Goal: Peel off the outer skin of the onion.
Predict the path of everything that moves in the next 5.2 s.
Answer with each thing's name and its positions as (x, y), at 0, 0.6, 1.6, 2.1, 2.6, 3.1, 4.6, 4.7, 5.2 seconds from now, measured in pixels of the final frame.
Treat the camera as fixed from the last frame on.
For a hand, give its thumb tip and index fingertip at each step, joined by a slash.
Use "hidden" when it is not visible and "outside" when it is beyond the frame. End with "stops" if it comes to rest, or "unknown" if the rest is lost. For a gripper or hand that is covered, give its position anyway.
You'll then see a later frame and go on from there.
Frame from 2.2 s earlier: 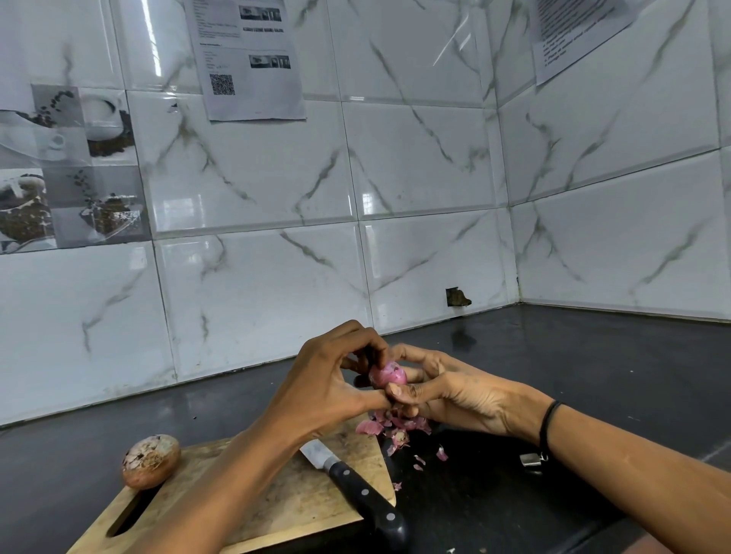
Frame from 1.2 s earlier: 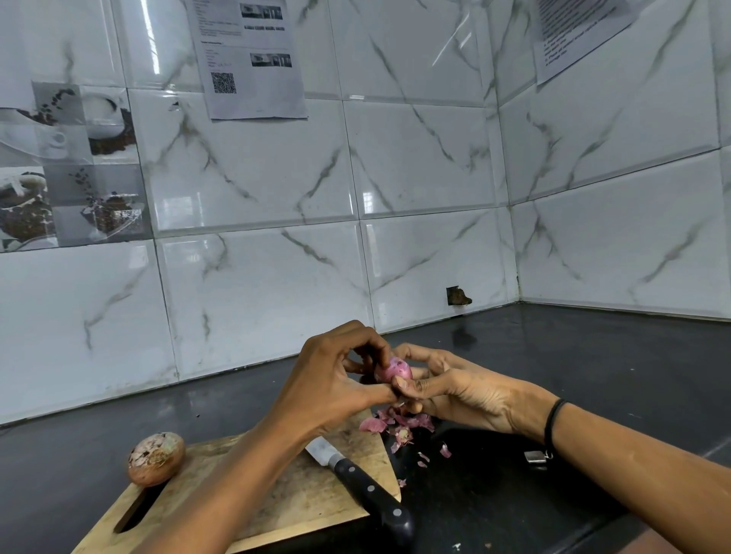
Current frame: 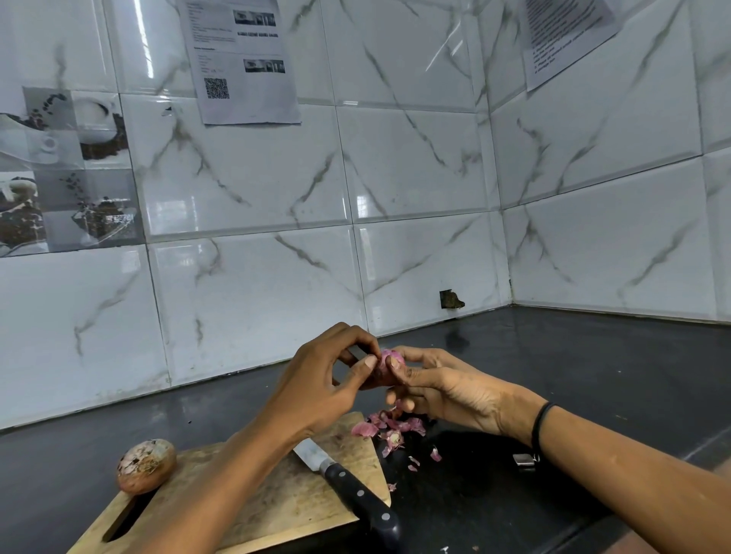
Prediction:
small red onion: (386, 367) (385, 362) (388, 369) (388, 359) (391, 359) (393, 346) (375, 363) (371, 365) (363, 362)
left hand: (374, 357)/(381, 354) (373, 350)/(375, 348) (385, 377)/(380, 365) (390, 381)/(379, 347) (385, 357)/(383, 349) (389, 357)/(377, 340) (389, 386)/(392, 352) (384, 391)/(387, 347) (354, 336)/(379, 333)
right hand: (386, 370)/(367, 366) (392, 364)/(367, 359) (390, 389)/(368, 364) (393, 379)/(372, 353) (393, 380)/(373, 352) (403, 355)/(377, 342) (379, 372)/(382, 369) (375, 379)/(391, 356) (367, 383)/(375, 346)

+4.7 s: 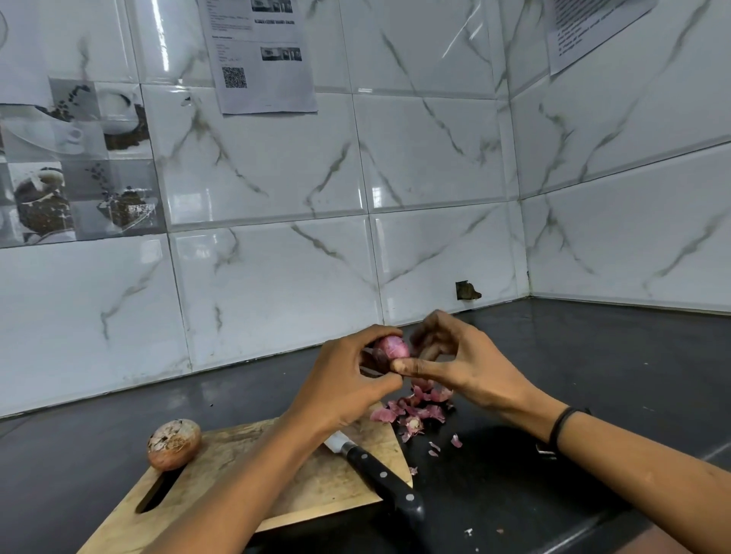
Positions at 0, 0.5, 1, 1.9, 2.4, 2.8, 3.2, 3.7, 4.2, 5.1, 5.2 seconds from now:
left hand: (403, 377)/(406, 334) (374, 323)/(398, 320) (386, 327)/(402, 344) (389, 332)/(403, 352) (389, 331)/(400, 346) (386, 337)/(406, 362) (384, 336)/(401, 366) (385, 337)/(404, 362) (383, 333)/(392, 363) (383, 322)/(394, 336) (391, 327)/(395, 339)
right hand: (395, 365)/(410, 343) (387, 369)/(395, 333) (390, 373)/(393, 336) (387, 373)/(394, 343) (384, 379)/(409, 344) (379, 380)/(388, 343) (380, 376)/(394, 362) (380, 376)/(392, 344) (383, 373)/(396, 354) (400, 343)/(396, 340) (402, 347)/(400, 347)

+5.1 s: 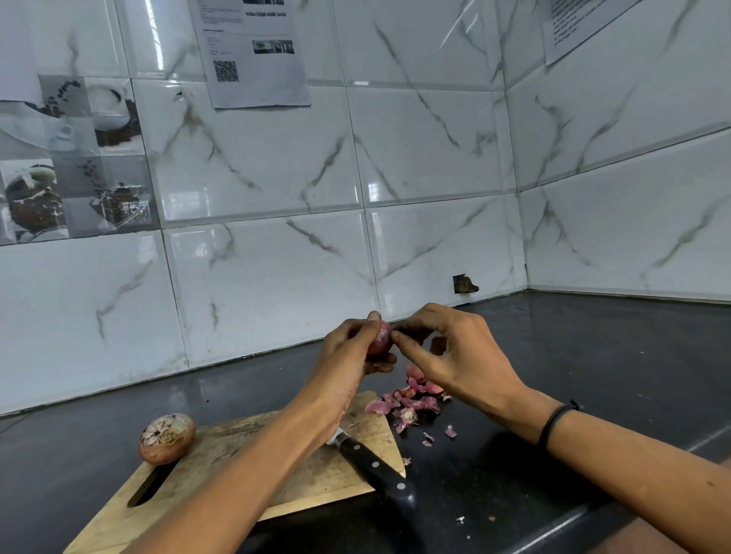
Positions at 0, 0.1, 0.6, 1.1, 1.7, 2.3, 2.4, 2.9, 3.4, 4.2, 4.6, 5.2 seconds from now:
left hand: (377, 314)/(388, 328) (385, 319)/(389, 332) (376, 319)/(396, 338) (370, 319)/(399, 333) (376, 318)/(404, 347) (381, 318)/(401, 348) (379, 318)/(400, 356) (377, 327)/(392, 357) (375, 329)/(394, 365) (364, 312)/(399, 326) (373, 309)/(403, 330) (364, 317)/(394, 338)
right hand: (393, 334)/(390, 331) (396, 338)/(394, 339) (397, 343)/(410, 341) (372, 366)/(388, 331) (373, 367)/(377, 336) (373, 369)/(400, 335) (373, 369)/(397, 330) (376, 361)/(381, 333) (375, 362)/(392, 346) (386, 337)/(388, 322) (386, 358)/(394, 343) (373, 367)/(386, 329)

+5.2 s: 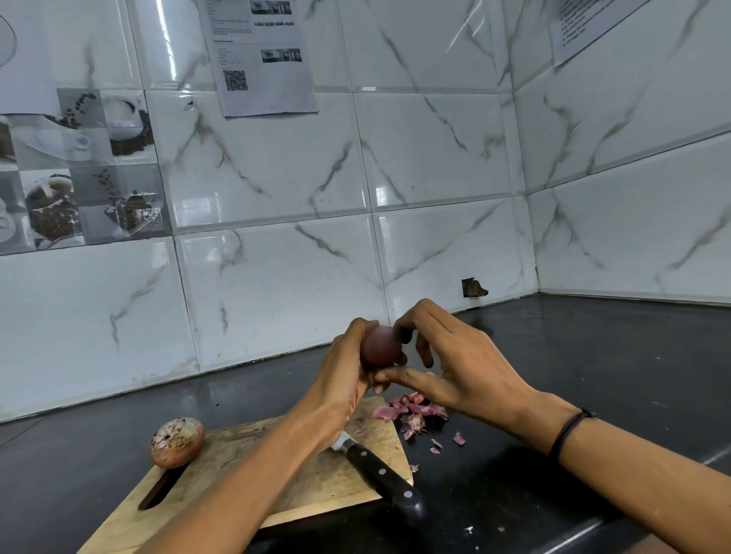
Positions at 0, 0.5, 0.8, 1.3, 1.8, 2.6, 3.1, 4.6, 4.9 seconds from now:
small red onion: (382, 347) (388, 351) (389, 351) (385, 352) (384, 351) (384, 356) (382, 350) (366, 355) (367, 358)
left hand: (371, 322)/(402, 343) (373, 329)/(400, 351) (379, 331)/(393, 354) (374, 325)/(397, 353) (379, 323)/(396, 357) (384, 323)/(394, 360) (375, 322)/(394, 348) (372, 324)/(399, 341) (370, 319)/(393, 348)
right hand: (380, 372)/(393, 334) (379, 371)/(386, 334) (382, 370)/(388, 350) (378, 372)/(386, 330) (378, 372)/(399, 345) (390, 356)/(393, 348) (398, 350)/(408, 346) (401, 353)/(401, 353) (397, 336)/(406, 344)

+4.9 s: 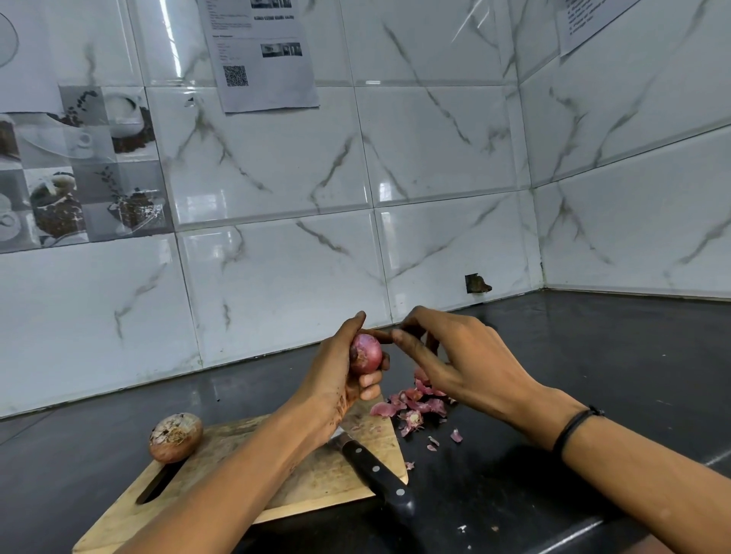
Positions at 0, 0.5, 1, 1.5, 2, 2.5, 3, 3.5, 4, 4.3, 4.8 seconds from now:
small red onion: (364, 354) (381, 365) (378, 359) (377, 358) (369, 365) (358, 351) (361, 352) (373, 361) (370, 360) (366, 363) (370, 374)
left hand: (368, 316)/(391, 345) (380, 334)/(402, 360) (373, 333)/(395, 355) (373, 333)/(395, 357) (368, 333)/(382, 365) (362, 328)/(373, 338) (368, 332)/(381, 339) (376, 335)/(392, 359) (375, 335)/(386, 353) (369, 333)/(380, 354) (371, 343)/(389, 362)
right hand: (393, 332)/(404, 341) (373, 390)/(385, 353) (368, 384)/(379, 337) (369, 385)/(380, 334) (383, 358)/(377, 350) (389, 368)/(387, 368) (379, 372)/(389, 354) (371, 381)/(376, 348) (373, 380)/(390, 348) (377, 364)/(372, 343) (377, 378)/(386, 361)

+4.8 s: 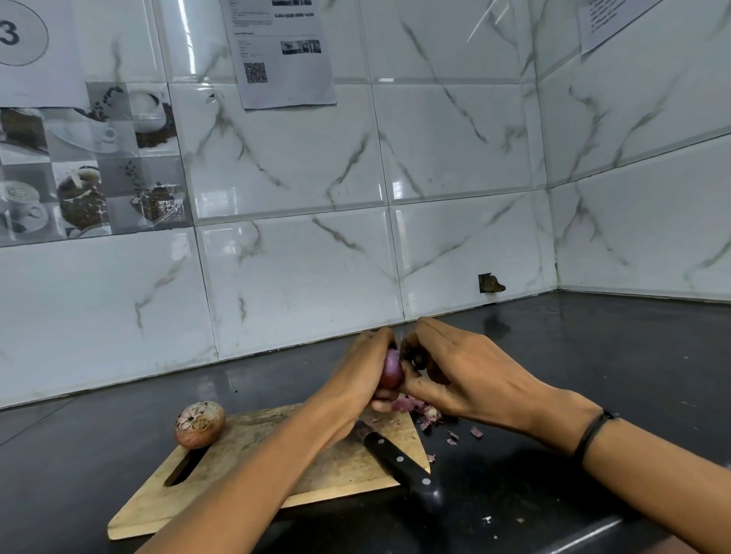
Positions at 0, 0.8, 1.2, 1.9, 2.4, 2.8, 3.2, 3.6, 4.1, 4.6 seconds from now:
small red onion: (389, 368) (395, 352) (393, 360) (401, 350) (401, 348) (400, 342) (395, 342) (395, 345) (388, 341) (396, 350)
left hand: (390, 338)/(408, 358) (391, 313)/(405, 343) (384, 316)/(413, 343) (408, 313)/(425, 354) (409, 318)/(424, 349) (409, 314)/(422, 345) (401, 320)/(414, 337) (399, 320)/(415, 346) (393, 315)/(405, 334) (399, 314)/(418, 355)
right hand: (398, 372)/(406, 356) (430, 353)/(415, 355) (428, 340)/(412, 345) (399, 377)/(426, 332) (397, 374)/(418, 329) (393, 366)/(422, 332) (402, 365)/(417, 326) (406, 364)/(414, 337) (395, 360)/(404, 330) (397, 377)/(406, 357)

